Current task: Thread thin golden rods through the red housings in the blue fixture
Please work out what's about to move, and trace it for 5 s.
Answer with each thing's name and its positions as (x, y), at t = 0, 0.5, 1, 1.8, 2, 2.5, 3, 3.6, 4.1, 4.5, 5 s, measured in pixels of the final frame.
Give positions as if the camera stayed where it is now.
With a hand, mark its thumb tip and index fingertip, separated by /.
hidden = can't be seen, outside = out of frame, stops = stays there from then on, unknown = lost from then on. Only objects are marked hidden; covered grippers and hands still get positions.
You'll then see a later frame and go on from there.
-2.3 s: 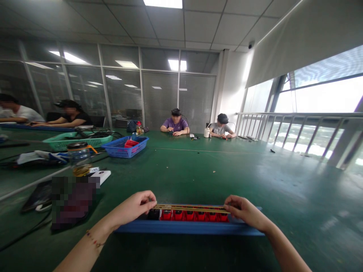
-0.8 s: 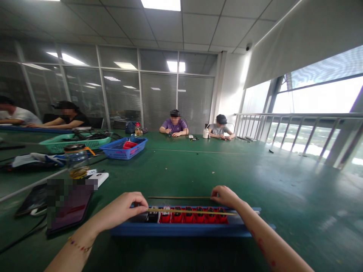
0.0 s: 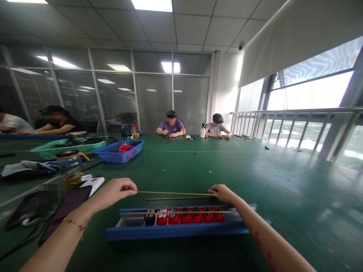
thin golden rod: (178, 199) (178, 199) (178, 199) (178, 199) (179, 199) (181, 199) (185, 192) (183, 209) stops
thin golden rod: (176, 193) (181, 198) (178, 198) (178, 198) (179, 198) (181, 199) (185, 192) (183, 209) stops
thin golden rod: (180, 212) (180, 212) (186, 213) (177, 204) (179, 200) (182, 199) (185, 191) (184, 209) (183, 211) stops
left hand: (138, 192)/(137, 193) (153, 199)/(151, 201) (145, 213)/(144, 214) (142, 196)/(141, 200) (150, 200)/(150, 202) (150, 200)/(156, 200) (152, 192)/(154, 195) (151, 207)/(151, 207) (151, 207)/(152, 208) (150, 206)/(151, 208) (147, 206)/(149, 206)
right hand: (209, 190)/(210, 196) (211, 199)/(209, 199) (211, 198)/(209, 198) (209, 189)/(208, 193) (209, 201)/(208, 199) (213, 199)/(208, 198) (217, 193)/(215, 193) (216, 203)/(217, 203) (217, 206)/(216, 205) stops

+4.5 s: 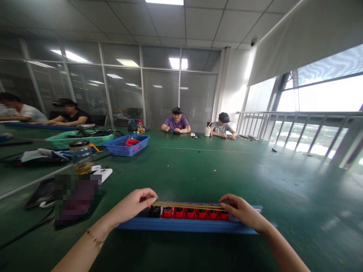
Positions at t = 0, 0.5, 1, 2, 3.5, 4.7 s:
thin golden rod: (188, 203) (187, 202) (185, 191) (186, 195) stops
thin golden rod: (188, 205) (187, 206) (187, 206) (198, 194) (184, 193) (185, 193)
thin golden rod: (188, 207) (186, 208) (186, 208) (186, 208) (190, 202) (185, 195)
left hand: (156, 199)/(157, 201) (154, 199)/(156, 199) (146, 174)/(147, 175) (158, 185)/(159, 186) (150, 194)/(151, 196) (158, 191)/(158, 194)
right hand: (223, 204)/(220, 204) (222, 204)/(220, 205) (228, 205)/(229, 207) (242, 187)/(240, 196) (215, 196)/(214, 196) (213, 198)/(214, 192)

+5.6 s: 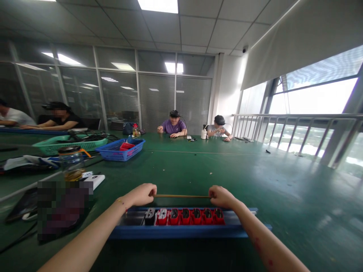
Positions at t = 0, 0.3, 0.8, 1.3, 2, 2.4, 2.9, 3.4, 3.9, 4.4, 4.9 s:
thin golden rod: (183, 196) (184, 194) (185, 208) (184, 209) (182, 208) (180, 192) (180, 198) (176, 199) stops
thin golden rod: (183, 196) (184, 194) (185, 208) (184, 210) (181, 211) (181, 211) (181, 210) (186, 202) (178, 197) (174, 197) (175, 198)
thin golden rod: (183, 196) (184, 194) (185, 209) (185, 212) (181, 213) (181, 213) (181, 213) (181, 213) (181, 213) (182, 213) (181, 199)
left hand: (151, 196)/(154, 197) (153, 195)/(155, 193) (153, 204)/(151, 206) (153, 208)/(152, 208) (149, 205)/(145, 209) (146, 186)/(147, 187) (150, 197)/(152, 198) (150, 194)/(152, 192) (141, 194)/(143, 192) (141, 213)/(144, 214) (136, 194)/(139, 196)
right hand: (214, 199)/(211, 198) (218, 197)/(213, 194) (218, 205)/(220, 206) (219, 210)/(218, 209) (218, 208)/(217, 209) (219, 208)/(217, 202) (222, 211)/(225, 216) (228, 193)/(228, 202) (212, 195)/(215, 201) (206, 199)/(208, 198) (207, 200)/(208, 199)

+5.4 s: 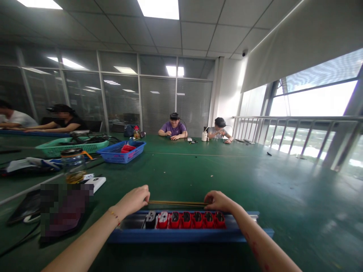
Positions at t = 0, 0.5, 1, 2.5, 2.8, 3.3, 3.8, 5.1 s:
thin golden rod: (178, 204) (180, 203) (184, 191) (182, 212) (181, 212) (184, 212) (196, 204) (180, 199)
thin golden rod: (178, 202) (180, 203) (184, 191) (182, 213) (182, 213) (184, 213) (187, 214) (187, 214)
thin golden rod: (178, 202) (180, 203) (184, 191) (182, 215) stops
left hand: (146, 201)/(147, 204) (144, 201)/(152, 202) (151, 195)/(154, 196) (150, 208)/(150, 210) (149, 208)/(149, 214) (150, 208)/(150, 213) (150, 209)/(152, 205) (147, 209)/(144, 216)
right hand: (207, 208)/(206, 203) (213, 207)/(207, 204) (217, 195)/(213, 194) (216, 209)/(213, 209) (217, 209)/(223, 213) (220, 209)/(226, 218) (240, 192)/(241, 202) (217, 198)/(212, 201)

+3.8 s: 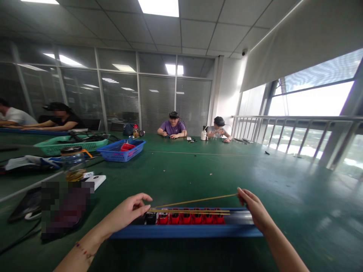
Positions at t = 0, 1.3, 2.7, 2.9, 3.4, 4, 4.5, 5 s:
thin golden rod: (196, 200) (180, 196) (181, 198) stops
thin golden rod: (187, 211) (187, 210) (181, 196) stops
thin golden rod: (184, 213) (184, 213) (184, 213) (184, 213) (184, 213) (186, 212) (181, 197) (182, 197)
left hand: (150, 206)/(152, 202) (148, 206)/(145, 212) (149, 193)/(146, 196) (152, 197)/(150, 200) (156, 199)/(155, 199) (148, 212)/(147, 213) (148, 195)/(147, 197) (152, 199)/(155, 198)
right hand: (238, 189)/(239, 199) (216, 196)/(211, 198) (216, 191)/(210, 189) (210, 198)/(209, 195) (213, 198)/(209, 199) (214, 197)/(209, 199) (213, 190)/(209, 190) (213, 200)/(208, 199)

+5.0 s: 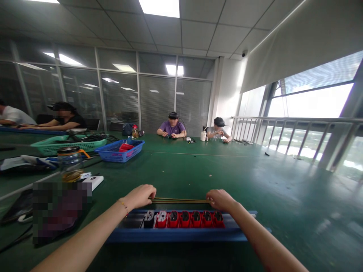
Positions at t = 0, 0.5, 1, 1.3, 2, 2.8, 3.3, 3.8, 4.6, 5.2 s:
thin golden rod: (180, 201) (180, 198) (182, 196) (184, 204) (182, 211) (181, 210) (181, 188) (185, 200) (178, 201) (178, 201)
thin golden rod: (180, 200) (180, 198) (182, 196) (184, 204) (182, 213) (180, 213) (180, 213) (180, 212) (183, 198) (177, 200)
thin golden rod: (180, 199) (180, 198) (182, 196) (184, 205) (182, 214) (179, 216) (179, 216) (179, 216) (183, 216) (184, 213)
left hand: (150, 201)/(153, 200) (147, 199)/(152, 200) (149, 197)/(154, 190) (152, 200)/(153, 200) (150, 211)/(151, 211) (147, 207)/(144, 212) (143, 183)/(143, 183) (154, 198)/(153, 200) (142, 206)/(144, 207) (137, 210)/(143, 207)
right hand: (213, 202)/(207, 201) (212, 200)/(207, 198) (219, 199)/(212, 195) (219, 208)/(214, 197) (214, 208)/(212, 213) (215, 209)/(213, 214) (224, 208)/(226, 209) (224, 208)/(227, 214) (221, 194)/(223, 204) (211, 202)/(212, 202)

